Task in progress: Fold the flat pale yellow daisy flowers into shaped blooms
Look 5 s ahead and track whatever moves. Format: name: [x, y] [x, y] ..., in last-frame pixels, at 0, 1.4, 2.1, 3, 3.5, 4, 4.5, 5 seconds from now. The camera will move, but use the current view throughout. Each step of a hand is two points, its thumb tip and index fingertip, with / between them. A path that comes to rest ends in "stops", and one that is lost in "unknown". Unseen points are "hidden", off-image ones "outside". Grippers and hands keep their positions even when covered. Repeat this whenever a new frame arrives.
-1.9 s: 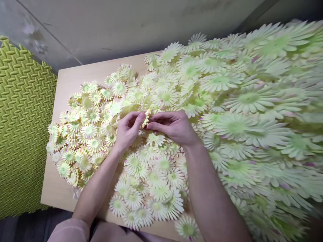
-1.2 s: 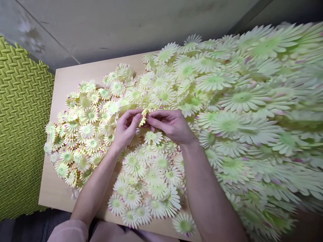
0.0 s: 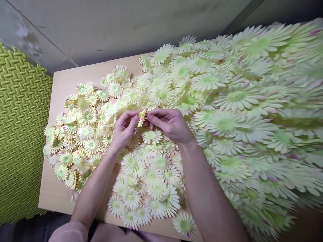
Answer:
left hand: [140, 117]/[141, 118] [141, 117]/[143, 116] [142, 117]/[143, 115] [145, 121]/[142, 109] [146, 122]/[145, 118] [139, 118]/[137, 114] [143, 123]/[142, 118] [138, 119]/[137, 117]

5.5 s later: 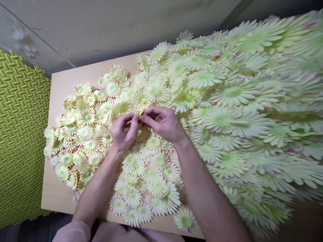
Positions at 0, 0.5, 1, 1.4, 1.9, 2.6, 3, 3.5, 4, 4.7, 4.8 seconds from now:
left hand: [138, 120]/[136, 117] [123, 112]/[123, 114] [122, 114]/[121, 112] [132, 116]/[132, 110] [139, 117]/[143, 110] [136, 114]/[141, 112] [135, 114]/[141, 112] [138, 114]/[143, 111] [135, 115]/[140, 110] [139, 116]/[142, 110] [139, 116]/[142, 111]
right hand: [138, 121]/[140, 120] [154, 112]/[152, 116] [169, 105]/[170, 108] [144, 122]/[143, 118] [140, 129]/[141, 119] [139, 128]/[139, 121] [139, 127]/[138, 120] [141, 124]/[138, 120] [143, 118]/[142, 115] stops

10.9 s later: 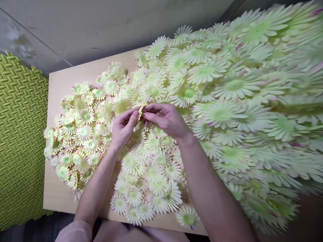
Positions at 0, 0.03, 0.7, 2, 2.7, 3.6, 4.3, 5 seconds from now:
pale yellow daisy flower stack: [141, 112] [141, 112] [139, 110] [143, 118] [135, 120] [141, 116] stops
left hand: [139, 114]/[142, 108] [139, 114]/[142, 108] [139, 114]/[136, 115] [145, 124]/[143, 121] [138, 116]/[136, 110] [140, 116]/[138, 121] [136, 115]/[137, 120] [135, 115]/[136, 120]
right hand: [142, 116]/[139, 115] [142, 116]/[139, 115] [139, 127]/[140, 118] [147, 116]/[147, 114] [145, 120]/[143, 121] [143, 123]/[143, 121] [145, 118]/[145, 117] [144, 119]/[145, 117]

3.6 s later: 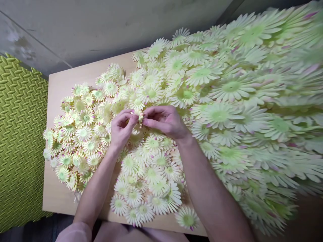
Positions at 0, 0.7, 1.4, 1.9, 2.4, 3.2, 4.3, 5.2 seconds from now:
pale yellow daisy flower stack: [140, 117] [140, 117] [140, 116] [139, 117] [141, 119] [140, 115] [139, 110] [139, 109]
right hand: [142, 124]/[142, 122] [144, 119]/[144, 119] [143, 120]/[144, 118] [140, 131]/[140, 122] [144, 119]/[144, 120] [144, 120]/[143, 120] [145, 112]/[143, 113] [142, 118]/[141, 119]

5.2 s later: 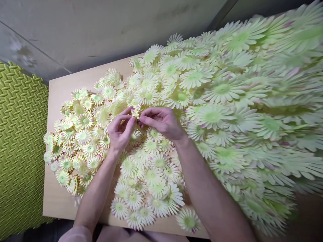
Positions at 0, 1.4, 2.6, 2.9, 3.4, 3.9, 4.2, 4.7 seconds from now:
pale yellow daisy flower stack: [136, 112] [137, 113] [120, 113] [135, 116] [138, 115] stops
single pale yellow daisy layer: hidden hidden [166, 106] [179, 98] stops
left hand: [135, 120]/[135, 119] [137, 121]/[137, 119] [111, 115]/[114, 116] [129, 119]/[132, 119] [135, 122]/[137, 123] [136, 122]/[138, 124] [137, 123]/[139, 125] [139, 124]/[141, 123]
right hand: [140, 120]/[139, 122] [140, 122]/[139, 122] [162, 111]/[162, 121] [143, 122]/[143, 122] [139, 125]/[142, 126] stops

